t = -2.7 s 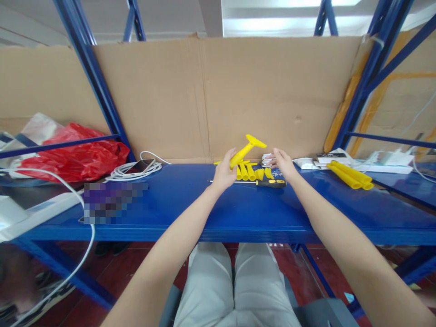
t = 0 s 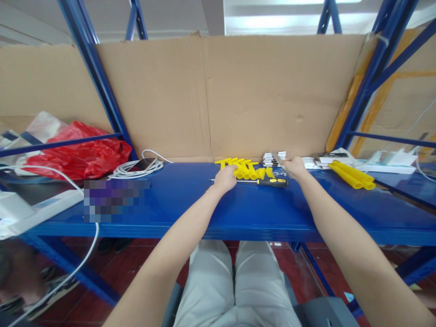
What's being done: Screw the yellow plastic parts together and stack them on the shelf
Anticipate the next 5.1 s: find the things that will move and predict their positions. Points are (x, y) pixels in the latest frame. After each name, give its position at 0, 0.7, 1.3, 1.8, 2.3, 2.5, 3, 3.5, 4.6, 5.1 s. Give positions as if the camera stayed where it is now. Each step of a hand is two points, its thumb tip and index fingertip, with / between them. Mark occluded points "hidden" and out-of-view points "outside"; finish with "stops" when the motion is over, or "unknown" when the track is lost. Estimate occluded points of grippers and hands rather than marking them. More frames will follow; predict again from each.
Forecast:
metal scraper blade: (281, 161) (247, 165) (249, 161) (248, 162) (249, 162) (250, 162) (250, 162) (252, 165) (257, 168) (249, 166)
left hand: (233, 176)/(237, 168) (238, 177)/(246, 168) (238, 174)/(246, 165) (236, 173)/(244, 164) (237, 174)/(246, 167) (238, 174)/(246, 166) (239, 174)/(247, 167) (239, 174)/(251, 165) (242, 177)/(255, 168) (233, 175)/(242, 166)
right hand: (277, 158)/(279, 166) (250, 170)/(254, 172) (248, 168)/(253, 172) (252, 170)/(253, 173) (251, 170)/(255, 172) (252, 168)/(257, 171) (249, 167)/(257, 171) (250, 171)/(254, 172) (256, 163)/(258, 166) (270, 173)/(272, 171)

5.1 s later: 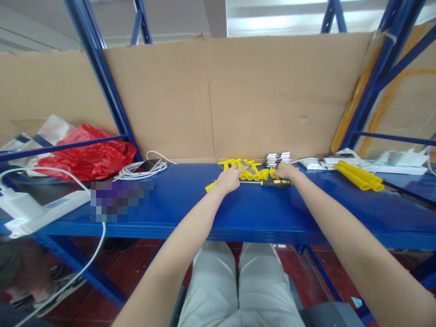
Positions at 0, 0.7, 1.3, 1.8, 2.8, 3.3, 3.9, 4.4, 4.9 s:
yellow T-shaped scraper handle: (228, 179) (229, 180) (229, 180) (230, 180) (231, 180) (232, 180) (234, 180) (234, 180) (237, 182)
small yellow clamp plate: (272, 173) (273, 172) (281, 163) (273, 161) (252, 169) (254, 171) (256, 173) (257, 173) (261, 176)
left hand: (236, 176)/(245, 167) (238, 176)/(246, 168) (239, 177)/(247, 168) (239, 177)/(248, 168) (243, 180)/(247, 164) (244, 177)/(251, 171) (244, 177)/(250, 173) (244, 177)/(252, 169) (247, 179)/(258, 172)
right hand: (274, 174)/(275, 172) (274, 172)/(276, 169) (282, 155)/(281, 155) (271, 161)/(273, 157) (247, 171)/(257, 172) (248, 171)/(257, 168) (248, 167)/(256, 169) (249, 166)/(256, 168) (254, 165)/(256, 165)

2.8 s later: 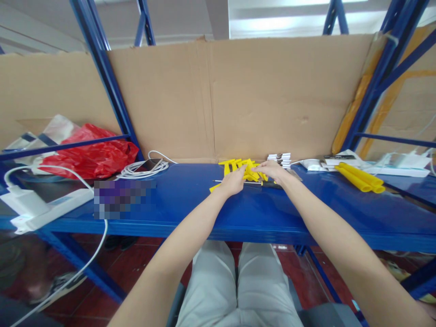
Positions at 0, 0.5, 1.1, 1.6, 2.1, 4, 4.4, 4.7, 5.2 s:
small yellow clamp plate: (253, 169) (254, 171) (256, 173) (257, 173) (261, 176) (253, 174) (256, 177) stops
small metal screw: hidden hidden hidden hidden hidden hidden hidden (281, 175) (256, 172)
left hand: (243, 180)/(248, 165) (244, 178)/(251, 172) (245, 177)/(250, 173) (244, 177)/(253, 169) (247, 179)/(258, 172) (243, 178)/(251, 171) (245, 180)/(254, 174) stops
right hand: (248, 171)/(257, 172) (248, 171)/(258, 169) (248, 167)/(256, 169) (249, 167)/(257, 168) (254, 166)/(256, 166) (280, 175)/(278, 175) (278, 177)/(278, 178) (277, 176)/(278, 176) (255, 170)/(257, 171)

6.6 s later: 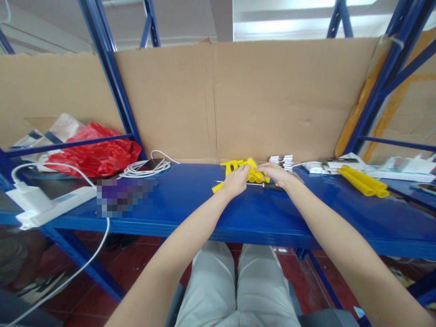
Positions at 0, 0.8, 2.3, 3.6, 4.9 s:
yellow T-shaped scraper handle: (233, 179) (237, 170) (235, 188) (237, 186) (232, 188)
small yellow clamp plate: (251, 169) (246, 159) (238, 167) (244, 162) (234, 169)
black and yellow screwdriver: (264, 185) (264, 185) (264, 185) (264, 185) (284, 159)
left hand: (244, 176)/(250, 167) (244, 164)/(246, 157) (248, 171)/(246, 170) (252, 167)/(249, 167) (241, 172)/(240, 170)
right hand: (251, 170)/(254, 172) (273, 162)/(271, 164) unknown

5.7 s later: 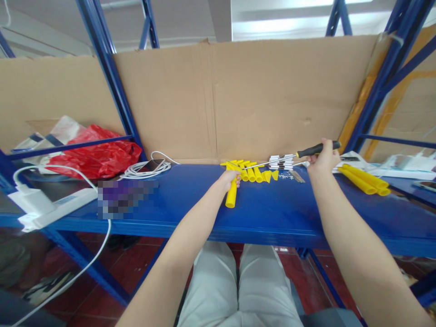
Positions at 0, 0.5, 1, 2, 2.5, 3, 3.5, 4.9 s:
black and yellow screwdriver: (296, 155) (296, 156) (296, 155) (297, 154) (296, 154) (293, 156) (295, 156) (255, 186)
right hand: (321, 140)/(328, 145) (322, 141)/(328, 146) (322, 141)/(328, 146) (324, 141)/(330, 146) (322, 142)/(327, 147) (317, 144)/(322, 150) (319, 144)/(324, 150) (266, 189)/(273, 185)

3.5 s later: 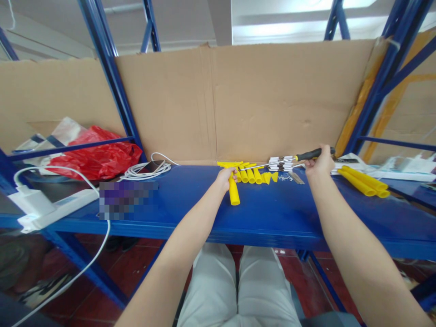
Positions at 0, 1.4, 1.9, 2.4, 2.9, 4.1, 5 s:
yellow T-shaped scraper handle: (233, 186) (234, 187) (239, 192) (239, 192) (239, 193) (235, 189) (235, 189)
small yellow clamp plate: (230, 167) (231, 167) (242, 169) (242, 170) (243, 170) (232, 167) (233, 169)
black and yellow screwdriver: (294, 158) (255, 188) (254, 189) (254, 189) (254, 189) (254, 189) (289, 156)
left hand: (236, 169)/(234, 166) (238, 169)/(236, 168) (249, 173)/(249, 171) (252, 173)/(250, 171) (249, 175)/(250, 172) (240, 171)/(237, 168) (241, 172)/(238, 170)
right hand: (319, 145)/(323, 152) (266, 190)/(273, 186) (247, 173)/(248, 176) (247, 174)/(250, 176) (255, 170)/(258, 171) (269, 194)/(268, 187) (309, 134)/(314, 140)

